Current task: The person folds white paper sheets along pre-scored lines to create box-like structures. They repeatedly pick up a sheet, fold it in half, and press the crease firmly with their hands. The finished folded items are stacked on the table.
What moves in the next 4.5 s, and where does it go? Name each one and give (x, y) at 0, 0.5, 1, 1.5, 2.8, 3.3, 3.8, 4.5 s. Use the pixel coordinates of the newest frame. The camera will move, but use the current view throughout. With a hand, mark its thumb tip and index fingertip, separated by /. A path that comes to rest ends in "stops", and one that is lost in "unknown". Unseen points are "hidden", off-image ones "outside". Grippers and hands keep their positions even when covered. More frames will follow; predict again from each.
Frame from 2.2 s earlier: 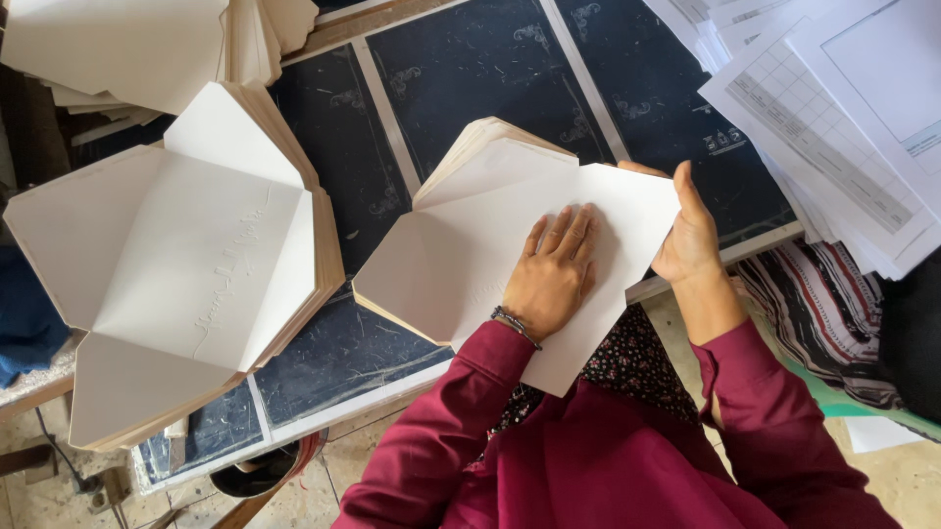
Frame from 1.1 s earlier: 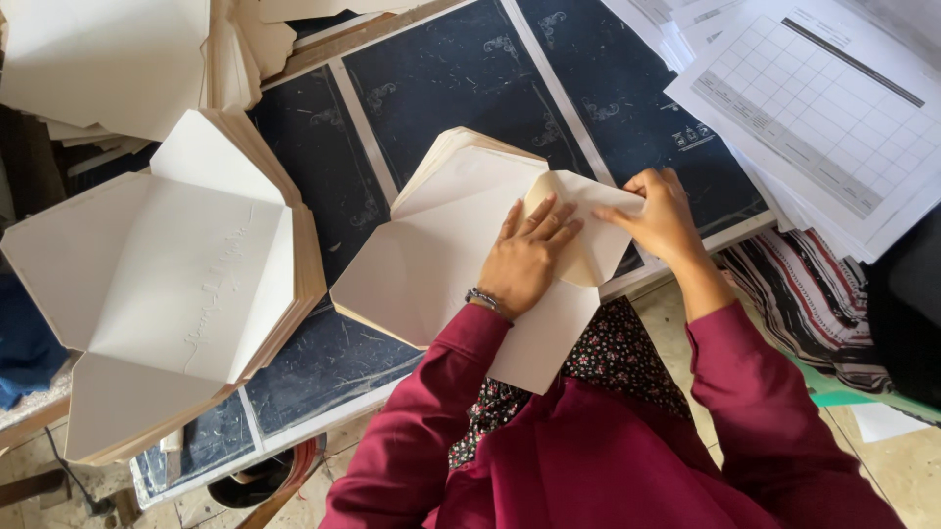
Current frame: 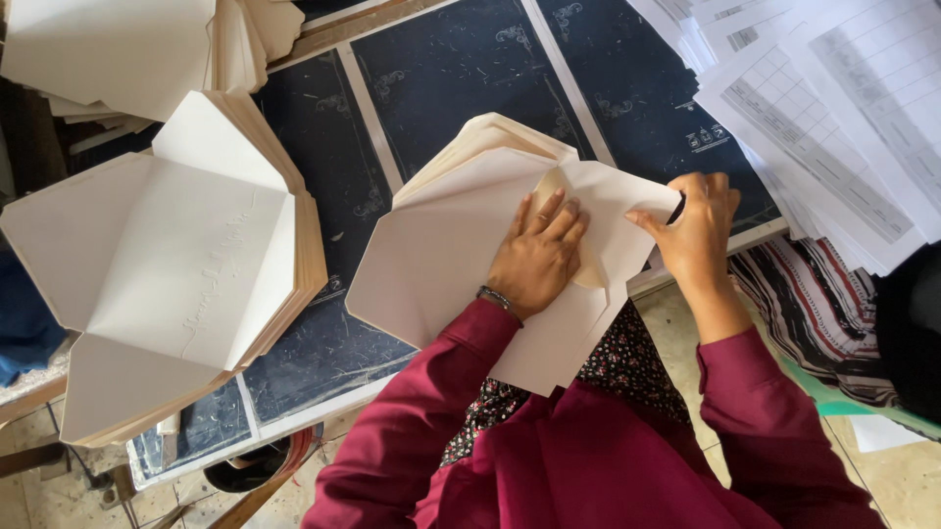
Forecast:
stack of white die-cut envelope sheets: (507, 250) (504, 255) (495, 255) (489, 258) (486, 257) (481, 265) (478, 265) (469, 268)
left hand: (577, 257)/(588, 231) (575, 254)/(590, 215) (574, 241)/(595, 213) (587, 257)/(591, 236) (607, 248)/(609, 226) (582, 260)/(588, 229) (579, 261)/(588, 223) (571, 247)/(587, 206)
right hand: (632, 224)/(676, 198) (625, 185)/(604, 172) (612, 213)/(634, 190) (633, 224)/(677, 204) (631, 221)/(675, 204) (635, 222)/(679, 205) (652, 164)/(611, 161) (604, 208)/(614, 179)

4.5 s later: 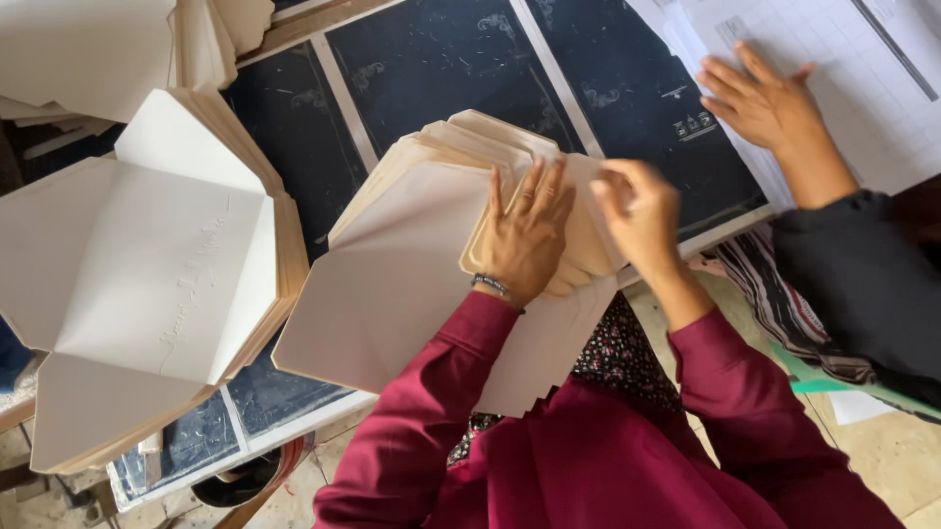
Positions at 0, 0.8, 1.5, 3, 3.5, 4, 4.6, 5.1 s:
stack of white die-cut envelope sheets: (459, 264) (464, 275) (452, 273) (448, 278) stops
left hand: (563, 240)/(578, 198) (564, 250)/(571, 225) (558, 222)/(564, 181) (556, 228)/(567, 192) (605, 239)/(594, 220) (570, 258)/(567, 217) (561, 227)/(570, 191) (600, 238)/(598, 223)
right hand: (594, 200)/(604, 170) (624, 190)/(659, 178) (574, 196)/(577, 212) (566, 210)/(566, 193) (617, 214)/(655, 184) (620, 166)/(620, 168) (579, 188)/(578, 179) (617, 209)/(654, 184)

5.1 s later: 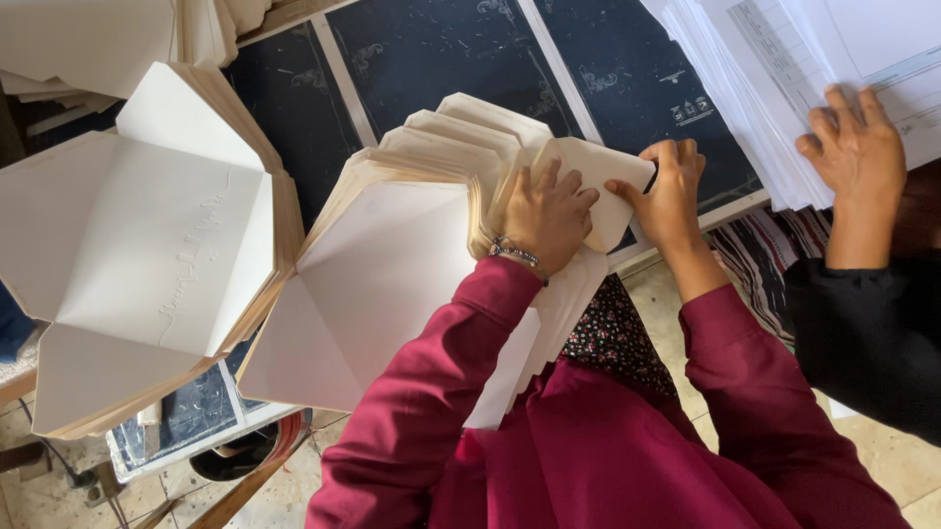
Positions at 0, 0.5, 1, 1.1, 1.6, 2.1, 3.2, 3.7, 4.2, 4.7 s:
stack of white die-cut envelope sheets: (441, 262) (440, 264) (436, 261) (436, 264) (436, 267) (432, 267) (464, 253) (560, 165) (599, 189) (514, 150)
left hand: (594, 220)/(593, 206) (565, 238)/(569, 202) (555, 211)/(570, 177) (584, 216)/(588, 196) (578, 231)/(571, 211) (554, 222)/(549, 175) (543, 189)/(541, 175) (413, 209)/(354, 162) (448, 258)/(424, 223) (405, 248)/(388, 235)
right hand: (612, 192)/(649, 168) (610, 150)/(599, 144) (574, 177)/(575, 187) (600, 181)/(622, 159) (611, 202)/(648, 167) (603, 150)/(585, 141) (558, 268)/(588, 186) (691, 198)/(757, 146) (631, 227)/(656, 156) (601, 196)/(632, 155)

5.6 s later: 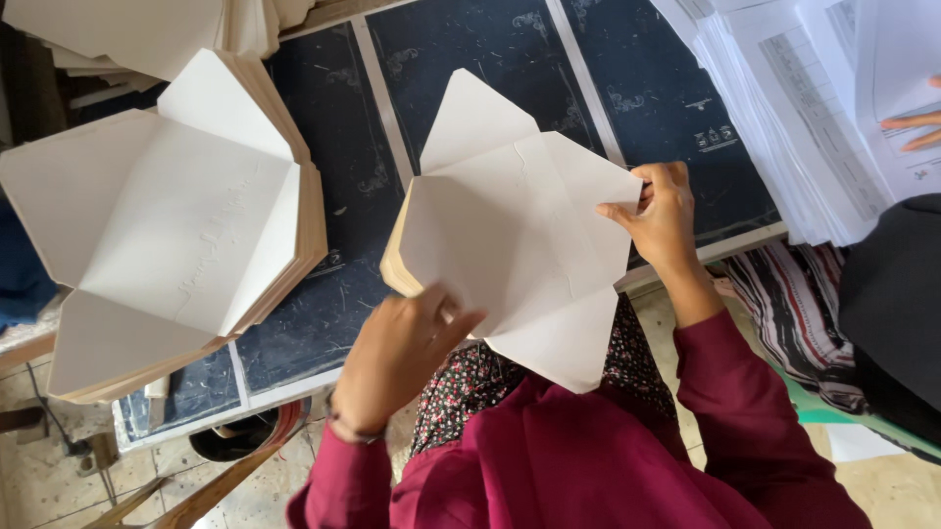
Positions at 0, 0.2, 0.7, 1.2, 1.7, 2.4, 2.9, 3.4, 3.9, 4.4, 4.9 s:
stack of white die-cut envelope sheets: (515, 235) (513, 239) (512, 238) (501, 237) (505, 232) (500, 239) (487, 235) (493, 238) (480, 247) (467, 247) (470, 247)
left hand: (492, 325)/(467, 332) (574, 252)/(569, 222) (574, 244)/(565, 197) (515, 198)/(513, 169) (571, 224)/(586, 211) (559, 249)/(550, 211) (518, 198)/(503, 152) (582, 223)/(588, 211) (552, 242)/(554, 212) (538, 209)/(539, 161) (552, 222)/(572, 187)
right hand: (601, 214)/(638, 181) (604, 216)/(640, 182) (625, 163)/(617, 156) (550, 220)/(539, 157) (599, 210)/(633, 172) (610, 185)/(634, 175) (529, 217)/(532, 172) (600, 212)/(637, 185) (599, 210)/(640, 185) (606, 180)/(566, 154) (575, 197)/(592, 172)

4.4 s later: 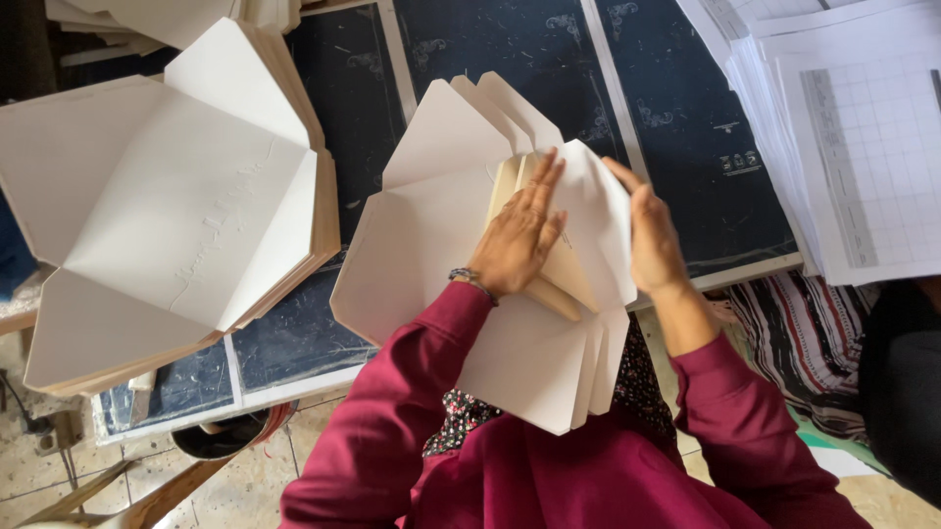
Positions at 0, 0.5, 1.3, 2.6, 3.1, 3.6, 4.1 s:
stack of white die-cut envelope sheets: (488, 253) (486, 251) (480, 258) (468, 258) stops
left hand: (566, 220)/(569, 170) (574, 233)/(597, 199) (568, 259)/(572, 220) (592, 240)/(605, 228) (571, 241)/(570, 190) (557, 227)/(574, 181) (596, 245)/(602, 232)
right hand: (645, 199)/(600, 166) (599, 209)/(619, 185) (679, 181)/(639, 169) (613, 224)/(651, 200) (666, 178)/(621, 164) (571, 207)/(570, 174) (612, 223)/(654, 201)

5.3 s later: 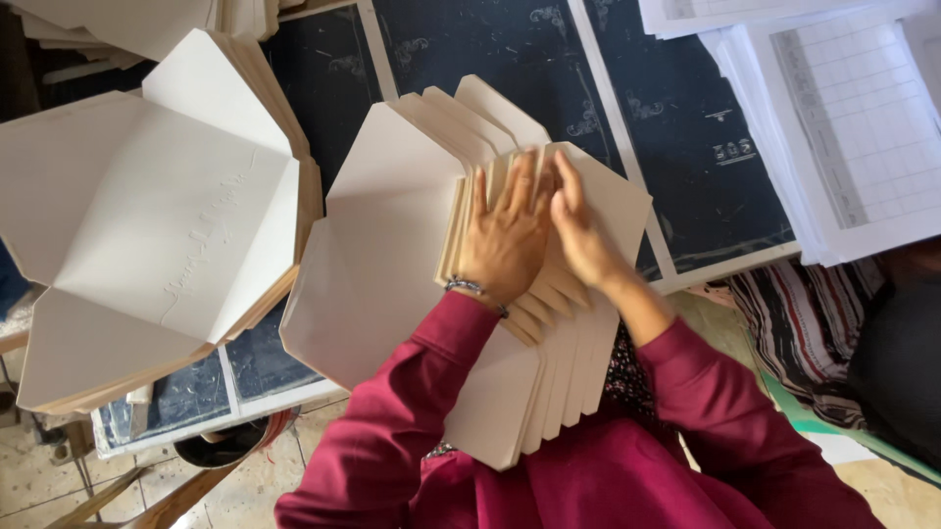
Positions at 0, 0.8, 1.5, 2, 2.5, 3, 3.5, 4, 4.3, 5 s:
stack of white die-cut envelope sheets: (460, 270) (464, 273) (463, 268) (460, 272) (461, 274) (452, 271) (450, 283) (501, 260) (518, 220) (66, 220)
left hand: (546, 226)/(558, 176) (563, 257)/(563, 232) (541, 232)/(531, 168) (592, 246)/(602, 232) (572, 273)/(563, 249) (553, 276)/(544, 181) (511, 254)/(501, 206) (607, 248)/(602, 209) (383, 377)/(392, 353) (16, 457)/outside
right hand: (554, 204)/(559, 163) (609, 216)/(646, 189) (540, 225)/(545, 174) (605, 223)/(644, 186) (610, 211)/(642, 187) (592, 201)/(572, 155) (650, 180)/(587, 164) (593, 234)/(601, 211) (654, 203)/(651, 168) (328, 204)/(350, 171)

